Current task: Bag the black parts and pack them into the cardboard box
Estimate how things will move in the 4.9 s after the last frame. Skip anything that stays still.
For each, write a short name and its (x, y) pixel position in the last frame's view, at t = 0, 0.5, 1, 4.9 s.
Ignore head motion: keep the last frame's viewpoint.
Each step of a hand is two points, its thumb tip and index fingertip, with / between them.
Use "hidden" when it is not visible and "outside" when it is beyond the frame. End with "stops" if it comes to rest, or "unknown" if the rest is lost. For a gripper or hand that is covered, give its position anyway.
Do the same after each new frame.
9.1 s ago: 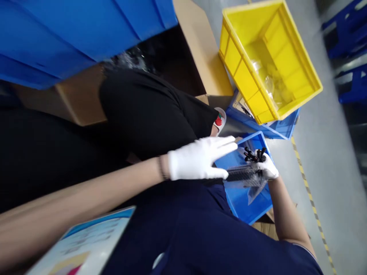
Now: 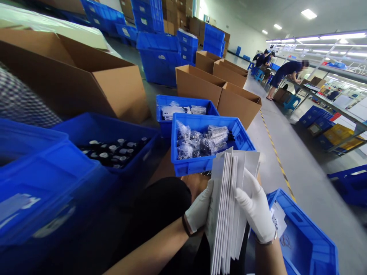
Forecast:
right hand: (236, 188)/(240, 166) (229, 190)/(240, 162) (236, 188)/(237, 168) (251, 214)/(253, 210)

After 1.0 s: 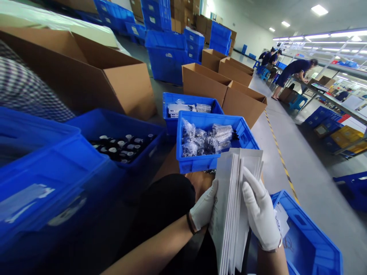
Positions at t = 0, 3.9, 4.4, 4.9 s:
stack of white instruction manuals: (235, 206) hidden hidden (221, 194)
Reef Pump manual booklet: hidden (238, 192) (210, 204) hidden
right hand: (242, 188)/(243, 168) (256, 215)/(257, 210) (231, 201)/(227, 190) (232, 210)/(238, 180)

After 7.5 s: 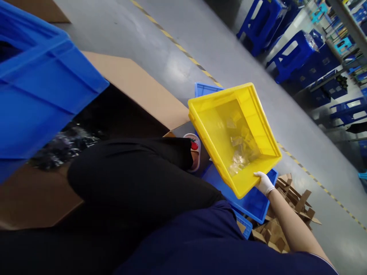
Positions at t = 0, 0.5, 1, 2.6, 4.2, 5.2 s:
yellow plastic bin: (235, 139) (224, 136) stops
bunch of small clear plastic bags: (248, 153) (241, 155) (235, 149) (117, 172) (147, 154) (131, 153)
right hand: (253, 174)/(252, 172) (244, 153)/(246, 153) (235, 148)/(240, 150) (221, 108)/(225, 108) (202, 115)/(211, 103) (217, 137)/(221, 136)

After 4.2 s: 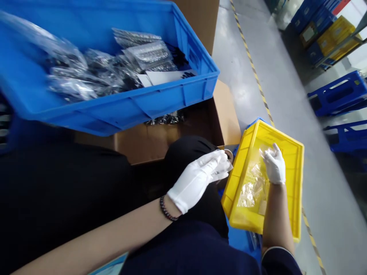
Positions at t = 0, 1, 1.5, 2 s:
bunch of small clear plastic bags: (221, 166) (217, 162) (228, 164) (217, 168)
right hand: (264, 152)/(272, 144) (254, 170)/(259, 172) (223, 168)/(236, 151) (270, 168)/(272, 165)

